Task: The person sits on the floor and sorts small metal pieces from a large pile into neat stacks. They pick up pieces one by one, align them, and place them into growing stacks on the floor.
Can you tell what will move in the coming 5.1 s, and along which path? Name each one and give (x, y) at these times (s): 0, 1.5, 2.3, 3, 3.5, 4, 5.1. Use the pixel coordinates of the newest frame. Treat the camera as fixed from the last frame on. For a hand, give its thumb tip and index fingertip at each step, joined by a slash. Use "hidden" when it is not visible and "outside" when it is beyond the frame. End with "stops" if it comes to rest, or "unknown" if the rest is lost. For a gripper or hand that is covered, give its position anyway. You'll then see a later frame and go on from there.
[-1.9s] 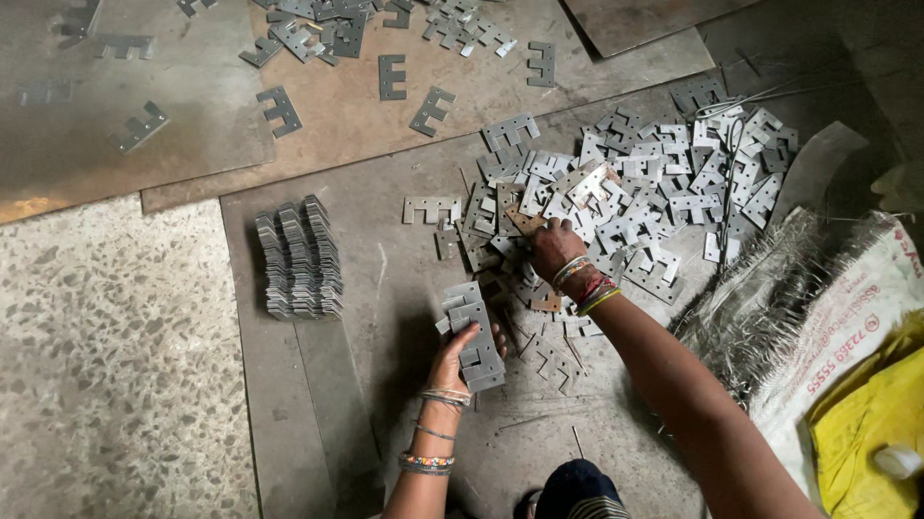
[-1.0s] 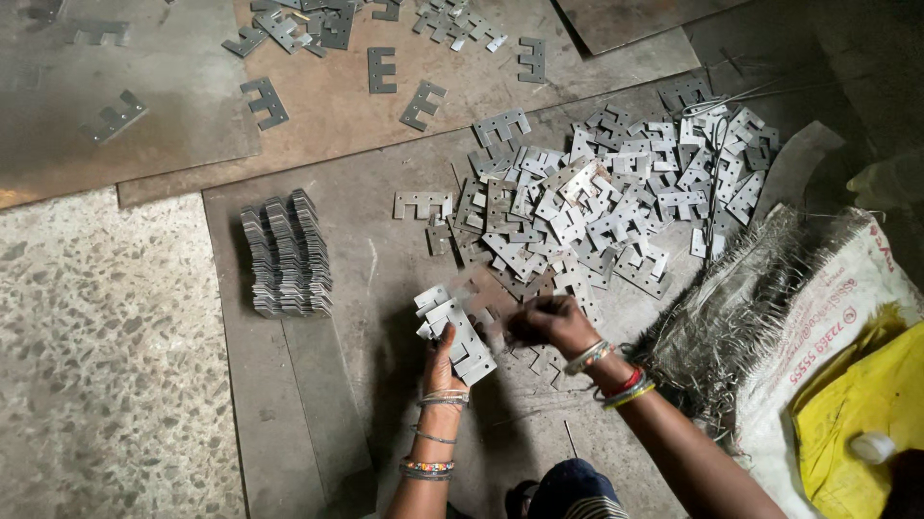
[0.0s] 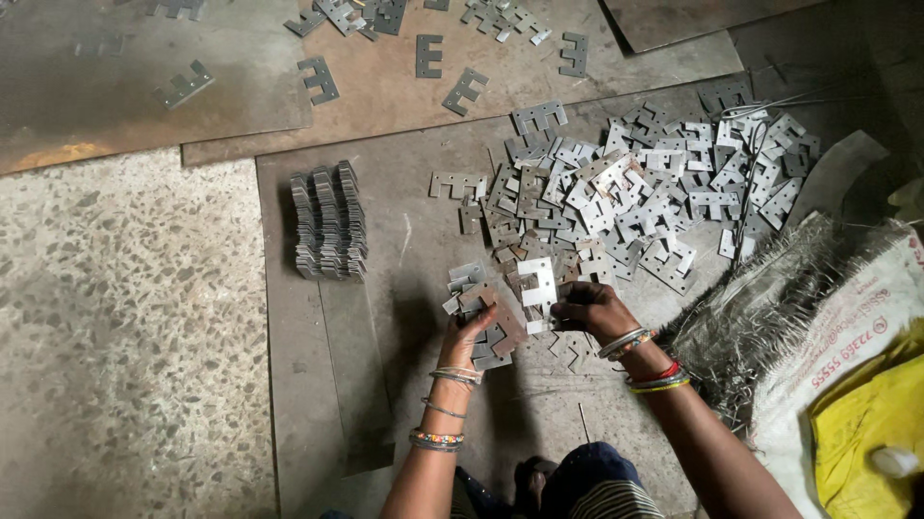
bunch of E-shaped metal plates: (481, 317) (450, 320) (466, 302) (473, 312) (490, 317) stops
rusty E-shaped metal plate: (494, 320) (587, 356) (623, 427) stops
rust-tipped E-shaped metal plate: hidden hidden hidden (591, 247) (501, 311) (491, 315) hidden
gray E-shaped metal plate: hidden hidden hidden hidden (574, 230) (675, 168) hidden
left hand: (488, 314)/(480, 295) (408, 299)/(458, 300) (474, 295)/(479, 288) (477, 305)/(482, 297) (491, 309)/(499, 306) (474, 303)/(484, 297) (444, 285)/(490, 290)
right hand: (560, 305)/(557, 298) (621, 373)/(619, 363) (621, 302)/(628, 298) (597, 261)/(608, 255) (551, 259)/(561, 236) (701, 190)/(695, 193) (574, 287)/(577, 272)

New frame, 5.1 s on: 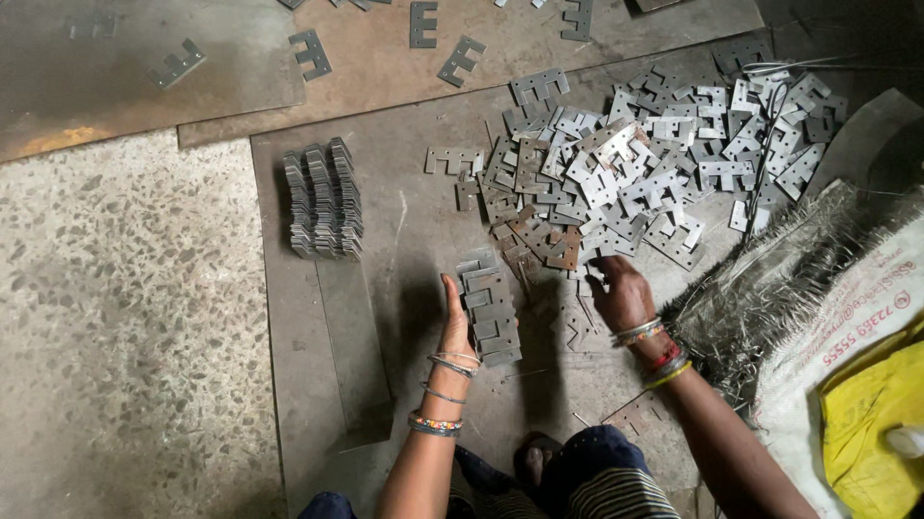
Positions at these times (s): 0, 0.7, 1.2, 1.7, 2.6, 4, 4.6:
bunch of E-shaped metal plates: (488, 307) (483, 310) (465, 318) (464, 324) (470, 317) (469, 329) (451, 331)
silver E-shaped metal plate: (589, 281) (514, 306) (465, 318) (464, 322) hidden hidden hidden
rust-stained E-shaped metal plate: hidden hidden (527, 240) (487, 247) (472, 319) hidden hidden
shiny E-shaped metal plate: hidden hidden hidden hidden (592, 252) (486, 316) (455, 334)
left hand: (444, 279)/(493, 281) (469, 297)/(489, 294) (451, 300)/(474, 298) (454, 307)/(466, 302) (452, 299)/(471, 295) (437, 306)/(469, 302) (444, 323)/(457, 311)
right hand: (583, 279)/(586, 263) (560, 288)/(568, 283) (536, 248)/(560, 228) (505, 264)/(518, 245) (621, 264)/(617, 226) (538, 304)/(521, 282) (520, 269)/(513, 260)

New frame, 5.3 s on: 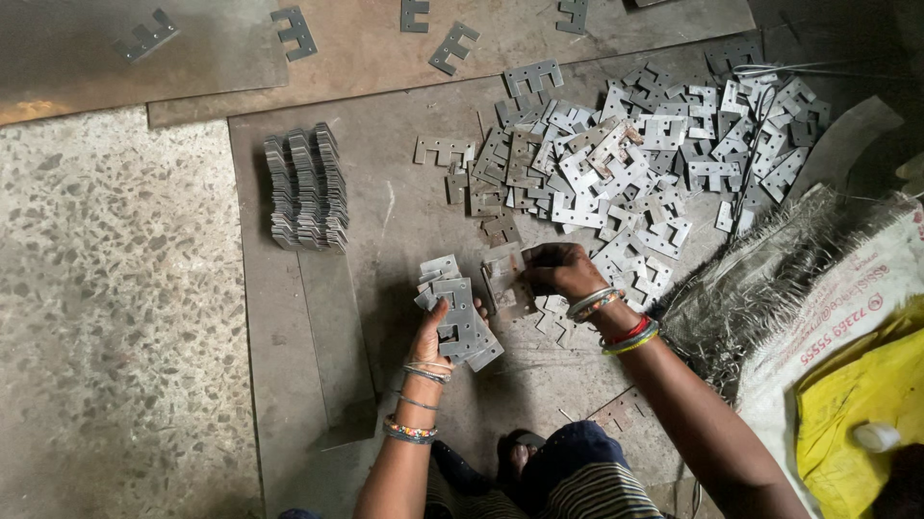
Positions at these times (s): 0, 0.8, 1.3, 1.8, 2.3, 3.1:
rust-streaked E-shaped metal plate: (505, 281) (453, 312) hidden hidden hidden hidden
dark gray E-shaped metal plate: hidden (497, 280) (451, 317) (450, 311) hidden hidden
silver E-shaped metal plate: hidden hidden (564, 274) (571, 288) (465, 306) hidden
gray E-shaped metal plate: hidden hidden hidden (538, 281) (537, 281) (447, 304)
right hand: (526, 271)/(519, 259) (509, 275)/(502, 260) (572, 271)/(580, 244) (590, 270)/(568, 252) (526, 279)/(537, 264) (510, 289)/(521, 265)

